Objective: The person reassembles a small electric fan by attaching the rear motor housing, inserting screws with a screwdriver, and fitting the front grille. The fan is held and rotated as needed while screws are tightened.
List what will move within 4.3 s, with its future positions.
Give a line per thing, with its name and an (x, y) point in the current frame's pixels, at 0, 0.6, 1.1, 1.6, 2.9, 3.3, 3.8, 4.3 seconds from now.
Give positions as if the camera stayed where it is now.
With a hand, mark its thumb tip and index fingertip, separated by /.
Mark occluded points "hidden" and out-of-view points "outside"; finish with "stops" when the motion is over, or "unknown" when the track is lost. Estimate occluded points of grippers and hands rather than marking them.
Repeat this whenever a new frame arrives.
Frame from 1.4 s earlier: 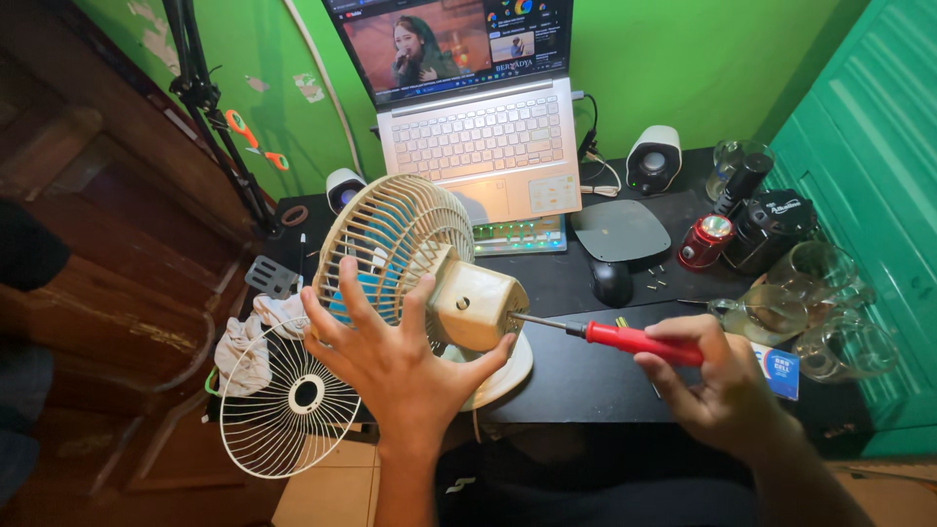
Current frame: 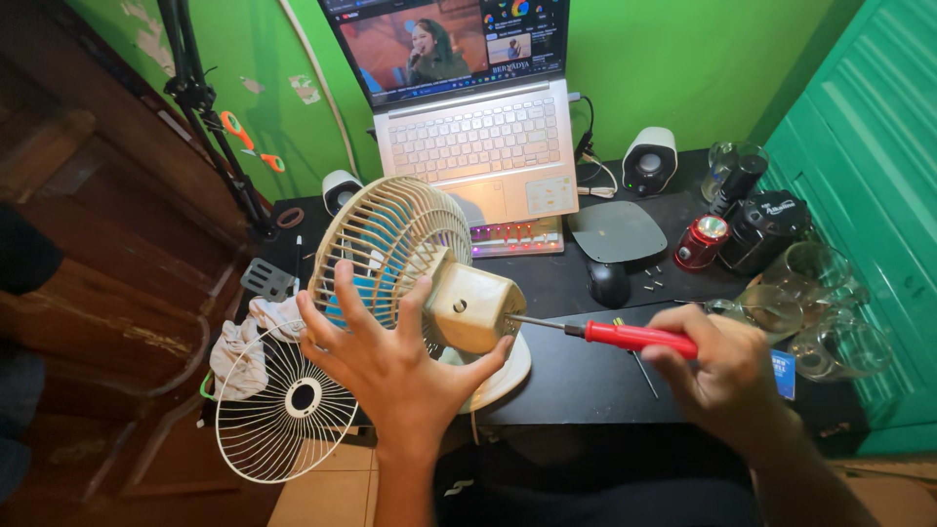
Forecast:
cream desk fan with blue blades: (422, 285) (423, 284) (424, 285) (426, 285) (434, 292) (431, 316) stops
red-handled screwdriver: (608, 332) (608, 335) (607, 332) (612, 335) (611, 341) (606, 343) (575, 361) (575, 361)
left hand: (504, 338)/(424, 275) (505, 334)/(427, 275) (505, 335)/(428, 275) (507, 337)/(431, 275) (524, 366)/(509, 302) (645, 430)/(637, 408) (602, 387)/(595, 364) (584, 401)/(575, 391)
right hand: (637, 351)/(659, 326) (629, 357)/(657, 327) (633, 353)/(655, 333) (635, 353)/(661, 329) (632, 368)/(628, 343) (621, 369)/(622, 343) (608, 384)/(599, 364) (589, 389)/(588, 360)

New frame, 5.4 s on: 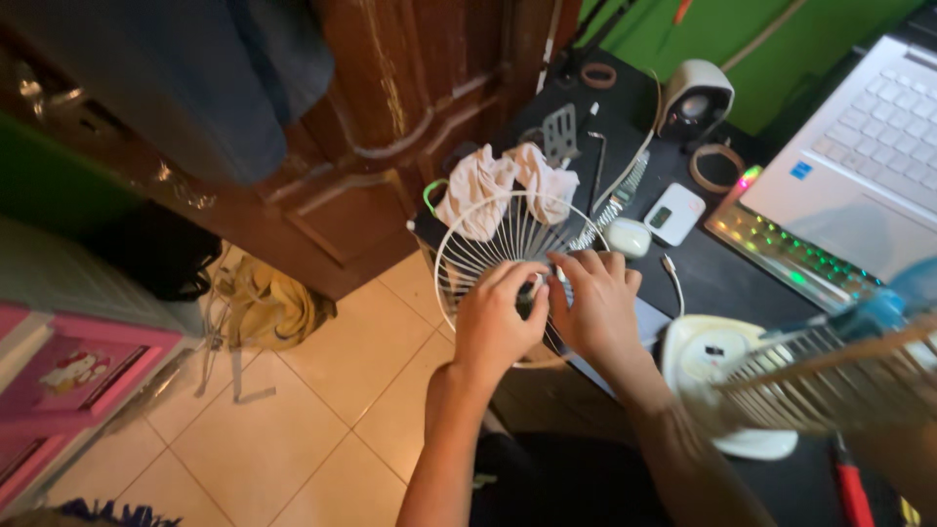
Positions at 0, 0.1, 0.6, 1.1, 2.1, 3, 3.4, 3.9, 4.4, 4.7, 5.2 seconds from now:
cream desk fan with blue blades: (813, 373) (813, 373) (813, 373) (813, 373) (813, 373) (851, 319) (854, 323) (851, 320) (846, 312) (841, 313) (836, 311)
left hand: (543, 286)/(542, 270) (541, 281)/(542, 258) (539, 275)/(540, 253) (537, 270)/(543, 256) (672, 350)/(675, 331) outside outside outside outside outside outside
right hand: (553, 285)/(551, 256) (552, 271)/(554, 246) (556, 259)/(556, 247) (564, 262)/(567, 249) (706, 504)/(683, 478) outside outside outside outside outside outside

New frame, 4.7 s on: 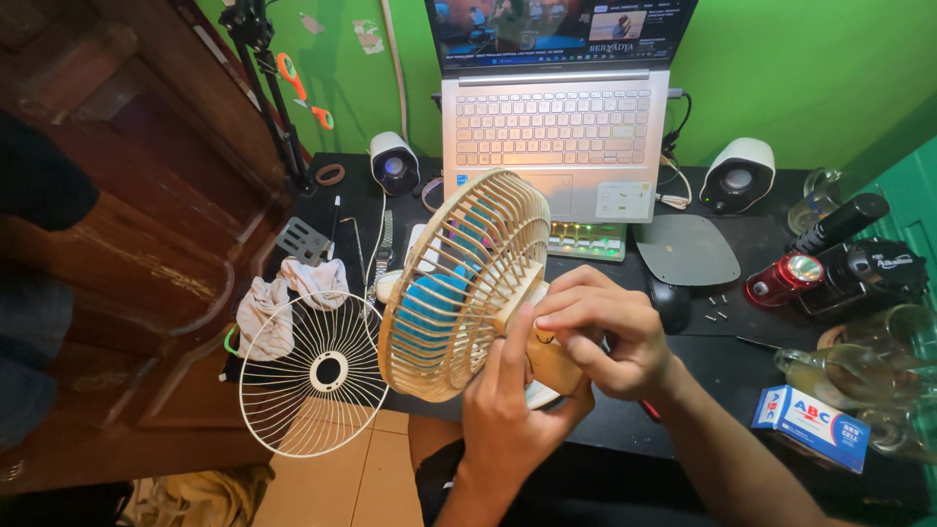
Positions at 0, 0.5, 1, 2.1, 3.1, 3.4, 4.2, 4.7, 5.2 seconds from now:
cream desk fan with blue blades: (480, 296) (478, 296) (484, 295) (485, 295) (493, 301) (496, 302) (524, 310) (538, 300) (526, 307)
small cream oscillation knob: hidden (542, 327) (577, 323) hidden (552, 325) (554, 323) (575, 299) (594, 278) (585, 277)
left hand: (582, 376)/(525, 304) (581, 373)/(499, 301) (587, 370)/(509, 306) (587, 369)/(513, 306) (418, 370)/(394, 342) (424, 388)/(407, 367) (514, 436)/(499, 402) (463, 391)/(467, 387) (465, 244)/(501, 227)
right hand: (564, 336)/(547, 326) (553, 338)/(543, 307) (550, 348)/(544, 313) (544, 338)/(542, 321) (540, 392)/(605, 273) (552, 385)/(597, 279) (615, 328)/(622, 236) (619, 326)/(630, 237) (607, 318)/(616, 239)

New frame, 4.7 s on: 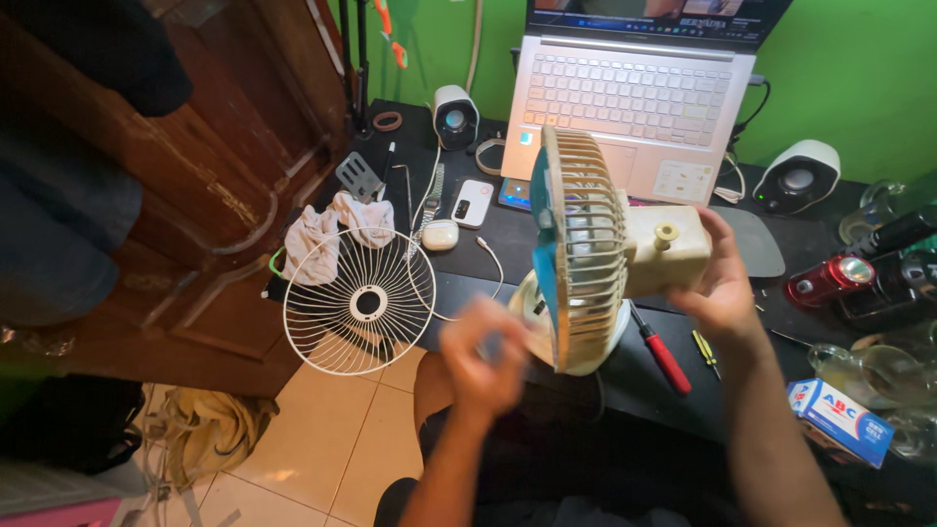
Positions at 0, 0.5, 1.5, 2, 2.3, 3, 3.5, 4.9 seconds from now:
cream desk fan with blue blades: (597, 255) (588, 257) (568, 248) (572, 247) (569, 244) (569, 244) (569, 244) (586, 237)
round white wire fan grille: (360, 302) (360, 302) (360, 302) (360, 302) (360, 302) (362, 307) (459, 454) (590, 272)
small cream oscillation knob: (665, 234) (656, 232) (597, 165) (603, 166) (599, 160) (599, 160) (599, 160) (604, 149)
left hand: (522, 325)/(524, 325) (523, 198)/(557, 188) (479, 261)/(456, 234) (489, 264)/(466, 236) (460, 286)/(433, 262) (416, 335)/(412, 326) (360, 498)/(367, 464) (501, 262)/(474, 198)
right hand: (671, 292)/(695, 207) (669, 277)/(682, 206) (618, 166)/(578, 159) (613, 162)/(583, 158) (731, 161)/(702, 149) (793, 315)/(768, 324) (594, 379)/(589, 312) (678, 298)/(720, 245)

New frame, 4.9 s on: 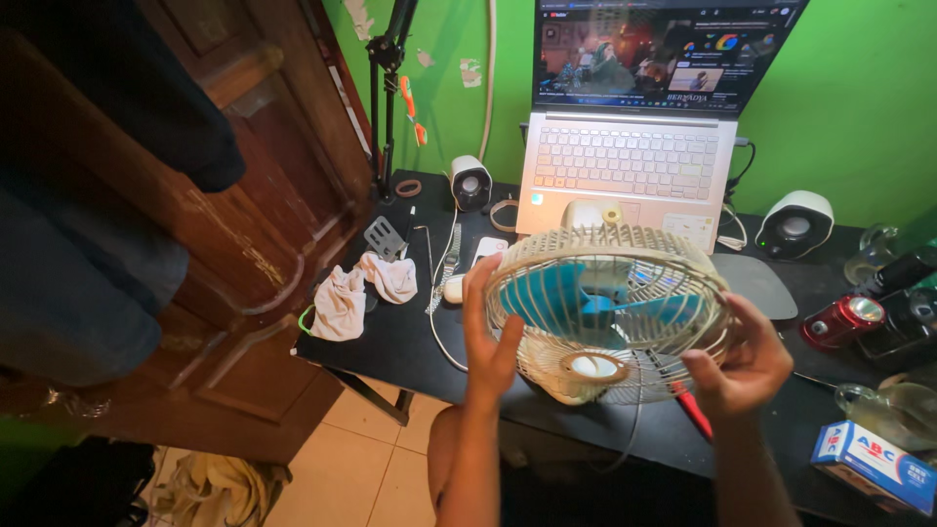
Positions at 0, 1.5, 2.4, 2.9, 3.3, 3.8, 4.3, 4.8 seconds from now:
cream desk fan with blue blades: (600, 293) (622, 287) (626, 285) (624, 293) (617, 296) stops
small cream oscillation knob: (611, 215) (641, 218) (643, 218) (639, 226) stops
left hand: (523, 317)/(496, 260) (577, 356)/(487, 283) (586, 355)/(531, 339) (585, 369)/(526, 351) (587, 368)/(522, 351) (581, 378)/(516, 359) (584, 361)/(522, 340) (582, 364)/(522, 341)
right hand: (693, 349)/(726, 298) (634, 383)/(739, 328) (627, 368)/(721, 341) (646, 377)/(735, 342) (651, 374)/(716, 344) (650, 386)/(687, 372) (645, 371)/(685, 369) (644, 367)/(689, 365)

